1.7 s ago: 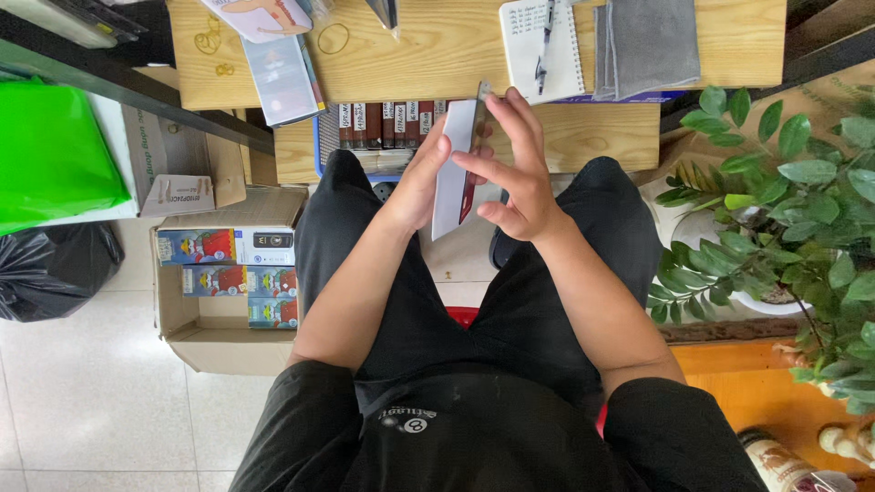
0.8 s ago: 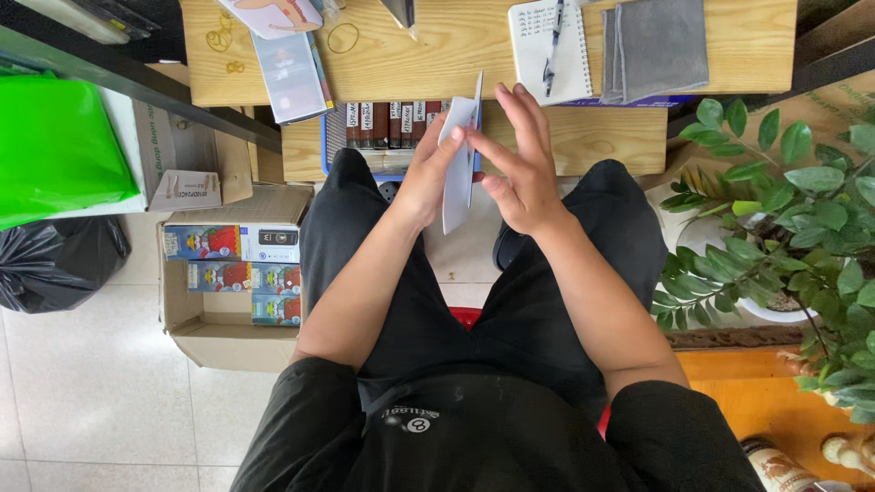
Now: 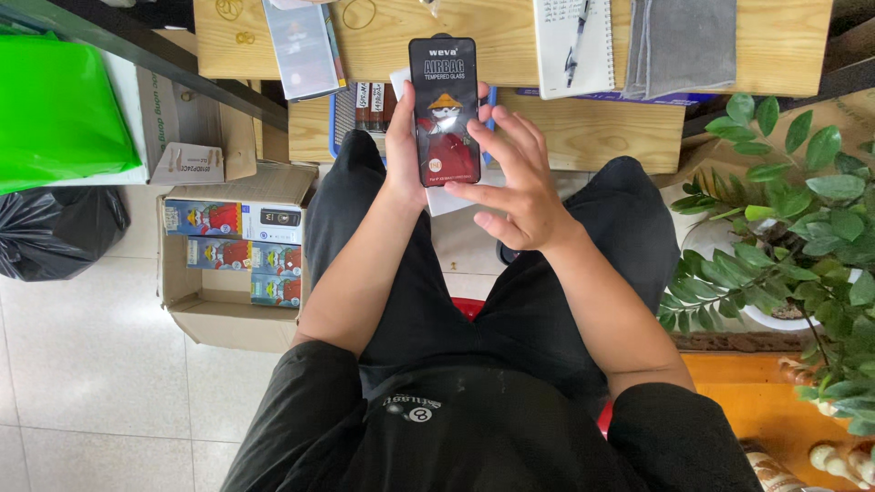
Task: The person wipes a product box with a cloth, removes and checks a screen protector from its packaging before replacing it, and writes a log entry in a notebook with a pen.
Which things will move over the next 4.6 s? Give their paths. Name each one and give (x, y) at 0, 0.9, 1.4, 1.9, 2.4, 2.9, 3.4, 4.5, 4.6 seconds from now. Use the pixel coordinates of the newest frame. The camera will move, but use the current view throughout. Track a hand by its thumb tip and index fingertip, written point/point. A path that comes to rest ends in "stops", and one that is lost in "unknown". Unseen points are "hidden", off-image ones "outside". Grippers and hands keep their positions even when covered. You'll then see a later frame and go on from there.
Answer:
black tempered glass screen protector: (446, 111) (431, 105) (449, 117) (494, 141) (516, 127) (533, 147) (571, 163) (562, 158) (560, 163)
white translucent sleeve: (444, 195) (444, 192) (462, 203) (475, 211) (493, 154) (500, 126) (469, 135) (476, 144) (476, 145)
left hand: (408, 84)/(479, 92) (387, 81)/(467, 81) (407, 85)/(484, 89) (455, 118)/(522, 125) (493, 146)/(520, 119) (511, 141)/(523, 99) (461, 109)/(476, 99) (471, 107)/(472, 110) (468, 106)/(474, 110)
right hand: (479, 213)/(443, 189) (497, 218)/(465, 178) (518, 202)/(480, 149) (551, 161)/(549, 92) (553, 138)/(549, 79) (570, 120)/(566, 70) (650, 112)/(580, 80) (629, 107)/(562, 81) (622, 117)/(560, 89)

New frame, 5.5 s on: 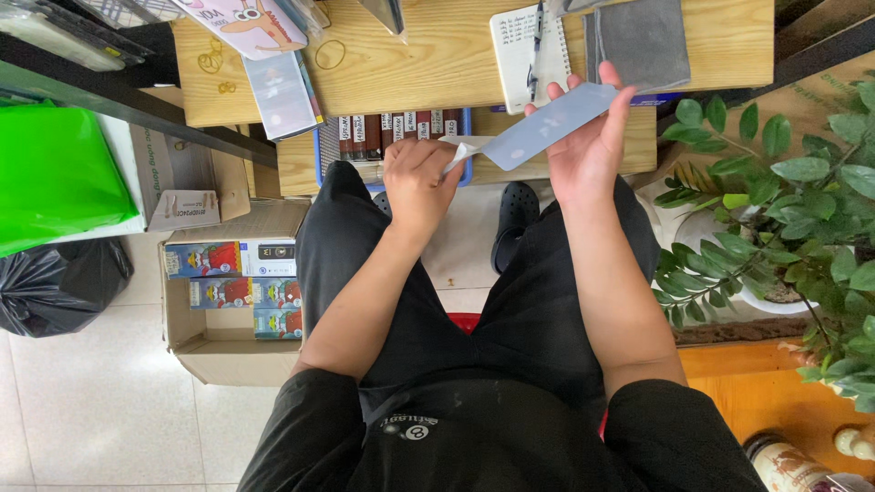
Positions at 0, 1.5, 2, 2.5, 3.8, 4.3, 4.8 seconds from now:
black tempered glass screen protector: (550, 126) (510, 134) (451, 172) (458, 168) (486, 137) (474, 133) hidden
white translucent sleeve: (462, 153) (455, 175) (449, 175) (457, 165) (486, 135) (474, 133) (467, 148)
stack of sleeved screen protectors: (280, 93) (280, 93) (280, 93) (273, 77) (392, 68) (433, 88) (466, 147)
left hand: (464, 152)/(454, 159) (474, 160)/(475, 154) (458, 141)/(458, 141) (318, 92)/(266, 71) (390, 75)/(377, 82) (424, 115)/(421, 117) (448, 180)/(439, 166)
right hand: (635, 96)/(604, 64) (565, 111)/(564, 93) (452, 170)/(459, 117) (470, 150)/(471, 154) (502, 114)/(503, 116) (493, 113)/(492, 117) (485, 138)/(484, 139)

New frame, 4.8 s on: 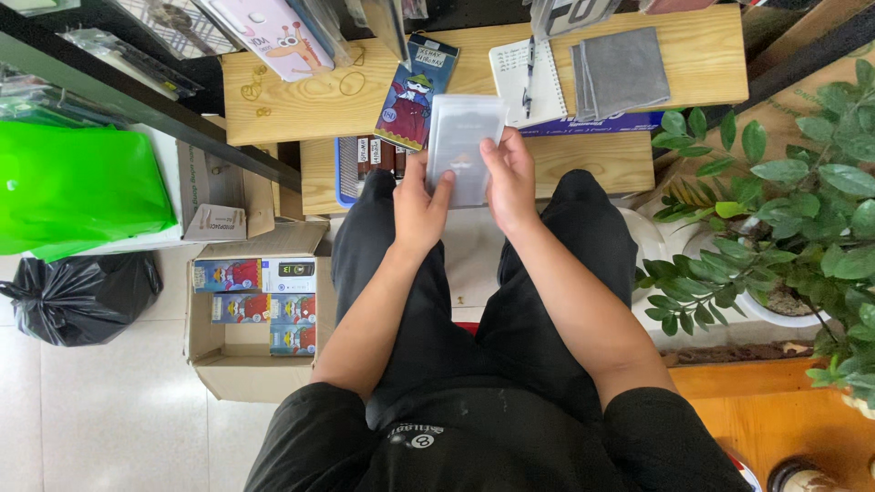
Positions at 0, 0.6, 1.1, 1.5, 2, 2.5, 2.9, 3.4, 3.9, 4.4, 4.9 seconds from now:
white translucent sleeve: (465, 150) (450, 161) (522, 134) (491, 149) (494, 157) (499, 152) (565, 99) (511, 137) hidden hidden hidden
stack of sleeved screen protectors: (462, 144) (449, 160) (524, 131) (494, 148) (491, 158) (495, 152) (561, 99) (509, 136) hidden hidden hidden
blue cartoon product box: (416, 92) (416, 92) (442, 81) (453, 152) (441, 207) (432, 204) (454, 212) (462, 201) (453, 204) (443, 204) (433, 187)
left hand: (449, 180)/(441, 168) (419, 180)/(401, 156) (452, 135)/(410, 80) (456, 211)/(419, 140) (443, 201)/(425, 157) (435, 195)/(395, 161) (456, 215)/(441, 186) (459, 209)/(449, 193) (454, 205)/(433, 192) (436, 188)/(418, 167) (430, 188)/(397, 151)
right hand: (479, 139)/(479, 141) (450, 170)/(449, 149) (529, 131)/(533, 111) (499, 150)/(500, 119) (502, 154)/(497, 131) (507, 147)/(503, 127) (580, 108)/(579, 89) (522, 143)/(513, 125) (492, 160)/(487, 131) (465, 175)/(468, 149) (455, 182)/(459, 178)

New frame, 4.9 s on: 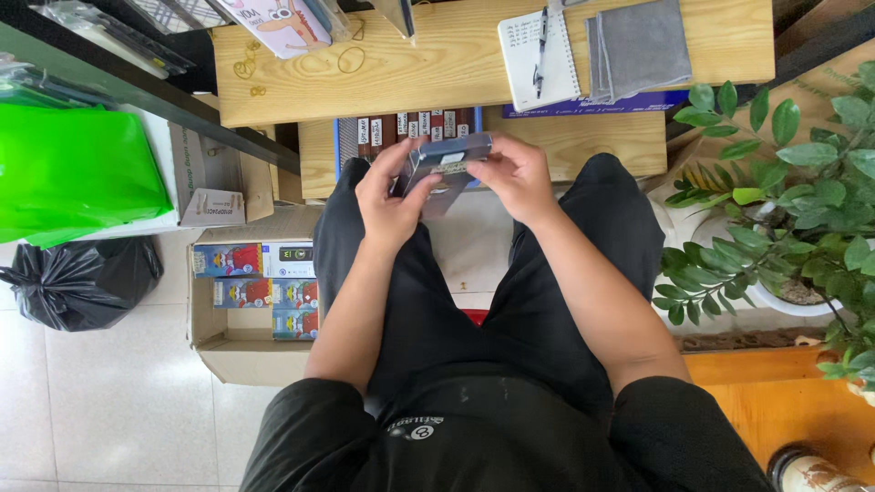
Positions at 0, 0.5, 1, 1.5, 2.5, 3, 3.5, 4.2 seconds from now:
blue cartoon product box: (443, 171) (439, 168) (440, 176) (444, 173) (454, 141) (439, 89) (421, 37) (421, 37)
small spiral notebook: (539, 59) (539, 59) (539, 59) (539, 59) (531, 44) (509, 59) (496, 41) (428, 77)
ballpoint pen: (540, 53) (540, 53) (540, 53) (540, 53) (540, 53) (509, 52) (502, 35) (489, 43)
left hand: (437, 170)/(402, 129) (443, 174)/(420, 138) (457, 183)/(429, 161) (437, 162)/(436, 161) (447, 105)/(436, 86) (426, 76)/(405, 48) (454, 66)/(454, 53) (414, 90)/(465, 59)
right hand: (465, 162)/(468, 158) (462, 164)/(462, 138) (470, 160)/(464, 160) (463, 167)/(458, 162) (506, 127)/(518, 51) (528, 98)/(516, 81) (528, 89)/(519, 74) (558, 100)/(558, 139)

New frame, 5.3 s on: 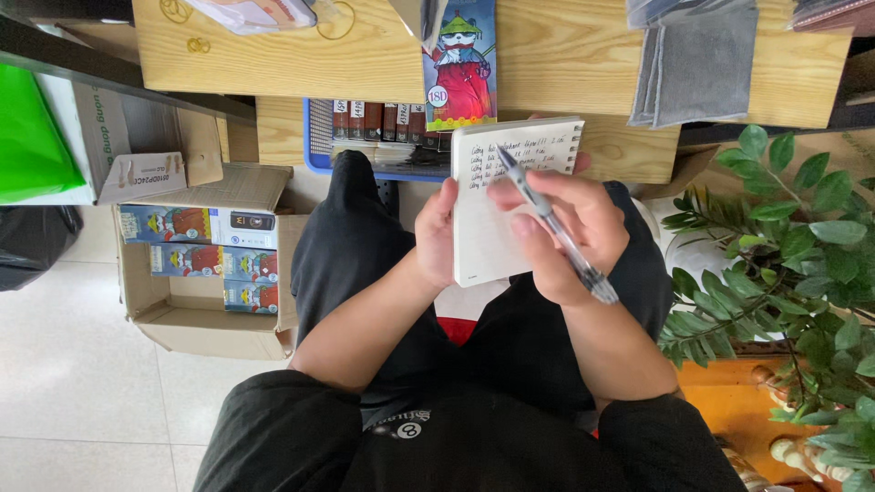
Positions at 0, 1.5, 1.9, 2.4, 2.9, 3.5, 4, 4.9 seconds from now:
ballpoint pen: (555, 225) (553, 263) (556, 262) (556, 264) (562, 267) (558, 260) (566, 260) (566, 261)
right hand: (512, 230)/(528, 168) (498, 214)/(508, 225) (502, 211)/(515, 228) (506, 209)/(521, 235) (505, 210)/(525, 240) (503, 207)/(517, 233) (509, 210)/(526, 234) (511, 206)/(527, 235)

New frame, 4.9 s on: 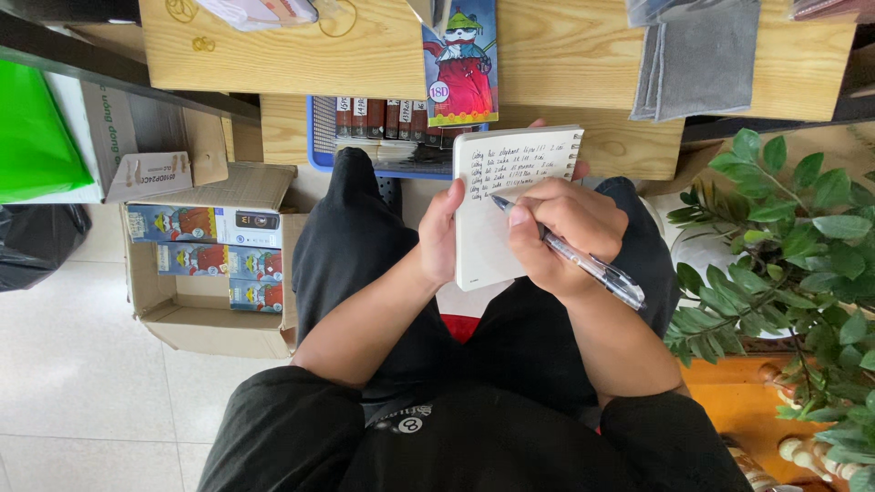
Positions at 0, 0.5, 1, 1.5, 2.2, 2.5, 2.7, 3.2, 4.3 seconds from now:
left hand: (456, 163)/(530, 171) (453, 163)/(528, 171) (456, 173)/(530, 146) (455, 182)/(541, 130) (456, 183)/(539, 131) (457, 181)/(541, 130) (458, 183)/(533, 136) (451, 174)/(538, 136) (447, 157)/(523, 148)
right hand: (512, 200)/(529, 229) (511, 201)/(528, 228) (522, 199)/(530, 219) (523, 202)/(531, 222) (525, 200)/(535, 225) (525, 200)/(539, 225) (526, 193)/(539, 219) stops

